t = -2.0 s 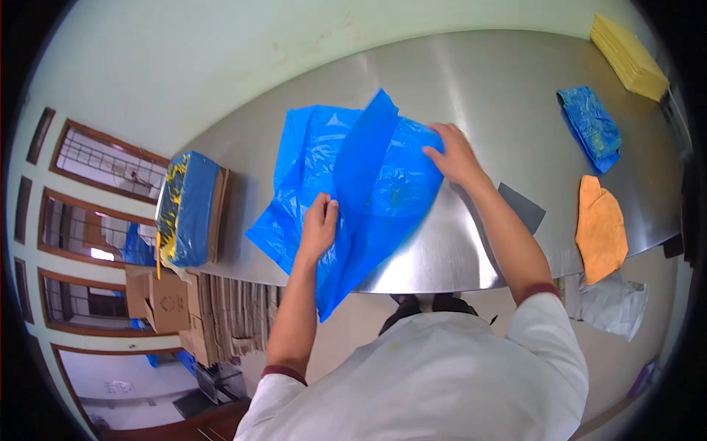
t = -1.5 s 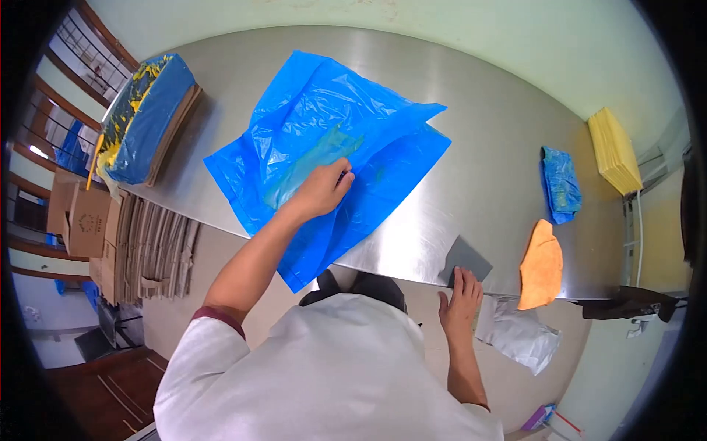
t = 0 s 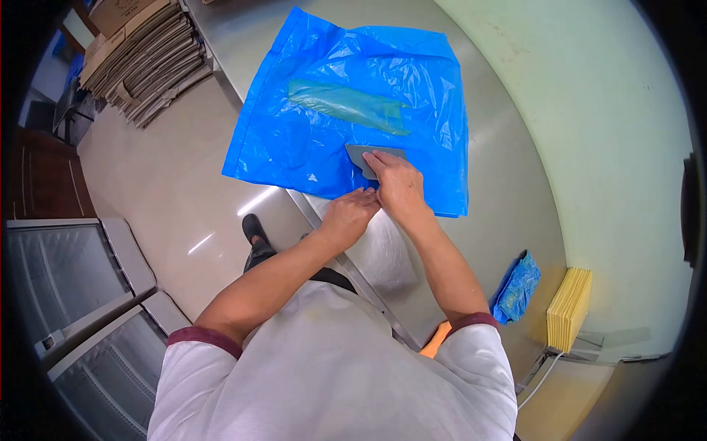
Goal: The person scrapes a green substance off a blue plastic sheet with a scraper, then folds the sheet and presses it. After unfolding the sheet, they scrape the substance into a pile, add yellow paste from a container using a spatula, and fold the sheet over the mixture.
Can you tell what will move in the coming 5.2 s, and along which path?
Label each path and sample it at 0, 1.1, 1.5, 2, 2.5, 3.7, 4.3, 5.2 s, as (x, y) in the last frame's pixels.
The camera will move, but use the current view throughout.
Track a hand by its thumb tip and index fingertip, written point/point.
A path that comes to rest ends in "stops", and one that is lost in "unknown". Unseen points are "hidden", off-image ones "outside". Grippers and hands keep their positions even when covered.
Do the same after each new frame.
large blue plastic sheet: (353, 119) (355, 115) (357, 114) (360, 112) (367, 113) (377, 113) (397, 124) (429, 140)
grey plastic scraper: (373, 160) (352, 164) (362, 162) (373, 145) (379, 141) (360, 135) (464, 261) (464, 267)
left hand: (369, 212)/(382, 201) (367, 212)/(371, 207) (361, 213)/(367, 208) (365, 213)/(376, 207) (368, 208)/(380, 203) (377, 210)/(380, 204) (403, 196)/(396, 191) (435, 141)/(426, 135)
right hand: (381, 179)/(370, 156) (354, 175)/(346, 156) (363, 170)/(361, 162) (377, 162)/(369, 145) (388, 155)/(379, 135) (373, 150)/(365, 134) (465, 276)/(489, 268) (474, 187)/(477, 184)

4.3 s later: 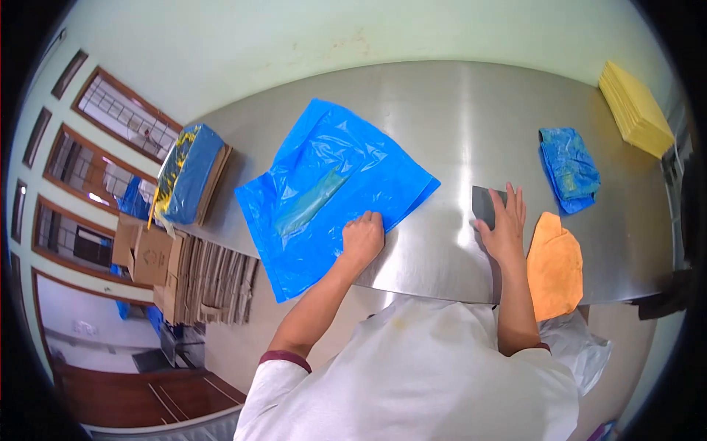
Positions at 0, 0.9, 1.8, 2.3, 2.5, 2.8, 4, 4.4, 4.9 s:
large blue plastic sheet: (326, 193) (340, 183) (327, 194) (318, 175) (329, 174) (324, 182) (327, 176) (327, 184) (331, 187)
left hand: (379, 222)/(375, 224) (343, 179)/(338, 182) (282, 196)/(286, 189) (279, 225)/(282, 211) (295, 233)/(296, 222) (311, 237)/(313, 233) (341, 209)/(347, 194) (372, 199)/(376, 180) (314, 234)/(307, 214)
right hand: (482, 221)/(492, 193) (412, 162)/(414, 157) (393, 157)/(396, 153) (455, 142)/(458, 138) (451, 129)/(459, 123) (387, 185)/(382, 181) (394, 236)/(389, 218) (395, 246)/(395, 246) (362, 209)/(365, 181)

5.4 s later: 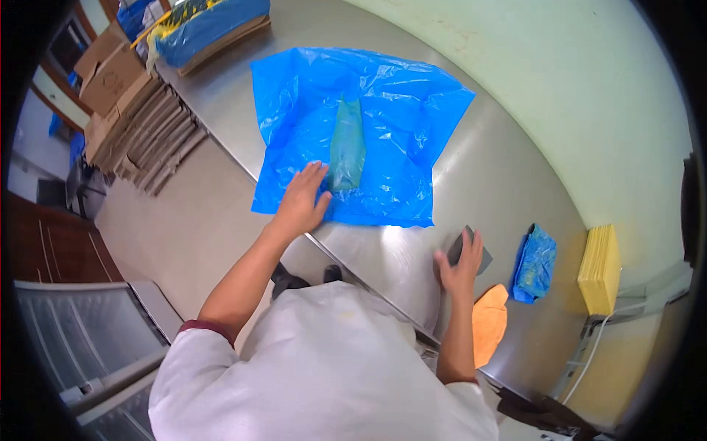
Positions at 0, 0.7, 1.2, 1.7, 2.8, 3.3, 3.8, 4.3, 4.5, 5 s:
large blue plastic sheet: (353, 135) (332, 136) (329, 134) (337, 135) (338, 129) (340, 128) (341, 124) (344, 120) (337, 123) (341, 127)
grey plastic scraper: (468, 250) (440, 289) (350, 207) (334, 173) (353, 171) (350, 172) (329, 165) (326, 141) (319, 151) (355, 171)
left hand: (325, 195)/(320, 168) (352, 246)/(349, 213) (347, 252)/(345, 230) (355, 251)/(353, 218) (379, 249)/(375, 209) (365, 242)/(373, 210) (352, 217)/(367, 192) (353, 216)/(369, 187) (349, 218)/(361, 187) (381, 215)/(383, 189)
right hand: (435, 255)/(464, 231) (444, 307)/(447, 290) (333, 226)/(322, 203) (315, 187)/(315, 165) (362, 184)/(345, 163) (344, 181)/(334, 163) (329, 177)/(326, 163) (309, 144)/(318, 132) (320, 163)/(317, 149) (354, 179)/(339, 159)

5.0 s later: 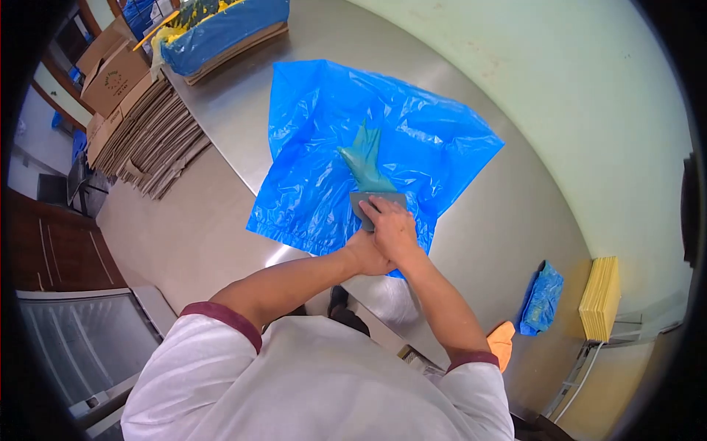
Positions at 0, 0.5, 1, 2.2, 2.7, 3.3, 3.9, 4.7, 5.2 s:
large blue plastic sheet: (365, 163) (361, 164) (360, 164) (364, 170) (359, 174) (362, 173) (360, 171) (351, 165) (344, 169)
grey plastic scraper: (376, 206) (370, 193) (350, 187) (347, 184) (345, 196) (347, 191) (347, 172) (373, 175) (374, 197)
left hand: (402, 260)/(406, 232) (403, 261)/(412, 234) (365, 246)/(381, 220) (386, 251)/(394, 231) (359, 249)/(373, 219) (369, 240)/(376, 216) (374, 236)/(383, 209) (412, 228)/(419, 199) (405, 235)/(405, 209)
right hand: (378, 223)/(362, 201) (387, 209)/(369, 187) (340, 198)/(342, 184) (362, 206)/(352, 183) (335, 205)/(339, 189) (356, 205)/(355, 194) (354, 181)/(353, 170) (375, 190)/(364, 170) (393, 205)/(375, 188)

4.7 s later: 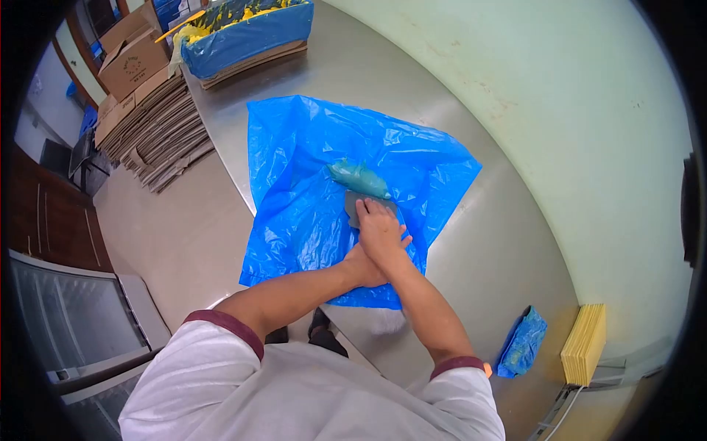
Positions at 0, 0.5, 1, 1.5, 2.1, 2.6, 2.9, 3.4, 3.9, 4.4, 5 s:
large blue plastic sheet: (348, 196) (341, 199) (340, 200) (339, 196) (334, 203) (357, 222) (359, 215) (355, 223) (351, 223) (351, 223) (361, 225)
grey plastic scraper: (368, 208) (365, 232) (367, 210) (355, 206) (342, 206) (329, 202) (336, 214) (336, 225) (346, 236) (341, 238) (341, 238)
left hand: (400, 265)/(410, 237) (392, 271)/(395, 245) (391, 269)/(397, 243) (391, 267)/(396, 236) (351, 264)/(352, 222) (337, 270)/(352, 248) (332, 260)/(345, 231) (323, 264)/(334, 235) (307, 248)/(322, 234) (332, 260)/(339, 227) (334, 259)/(341, 228)
right hand: (368, 223)/(360, 202) (383, 242)/(368, 223) (371, 224)/(363, 204) (354, 216)/(351, 198) (327, 212)/(336, 201) (322, 224)/(332, 213) (322, 223)/(332, 211) (339, 241)/(344, 223) (353, 226)/(357, 201) (406, 144)/(404, 141) (347, 274)/(349, 271)

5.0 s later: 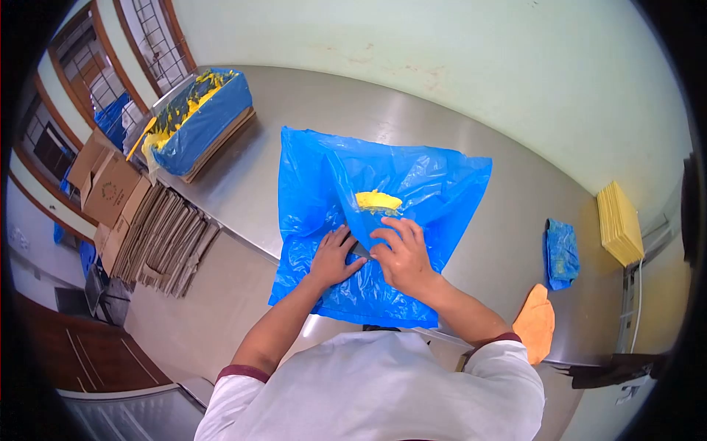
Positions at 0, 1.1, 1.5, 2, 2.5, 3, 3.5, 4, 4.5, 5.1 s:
large blue plastic sheet: (370, 220) (368, 211) (360, 200) (359, 195) (353, 200) (356, 202) (356, 205) (354, 207) (353, 205) (366, 212)
grey plastic scraper: (360, 249) (361, 226) (363, 223) (368, 217) (356, 215) (355, 216) (367, 206) (377, 206) (359, 209) hidden
left hand: (365, 261)/(357, 235) (363, 155)/(358, 172) (363, 151)/(357, 168) (360, 159)/(352, 175) (355, 163)/(349, 176) (346, 163)/(343, 178) (354, 162)/(348, 177) (355, 162)/(350, 178) (355, 166)/(349, 180) (354, 206)/(351, 219)
right hand: (378, 257)/(378, 254) (365, 262)/(359, 227) (360, 241)/(361, 234) (365, 228)/(364, 221) (350, 227)/(351, 222) (354, 225)/(355, 220) (365, 213)/(365, 206) (377, 212)/(374, 202) (357, 214)/(356, 205) (365, 210)/(362, 203)

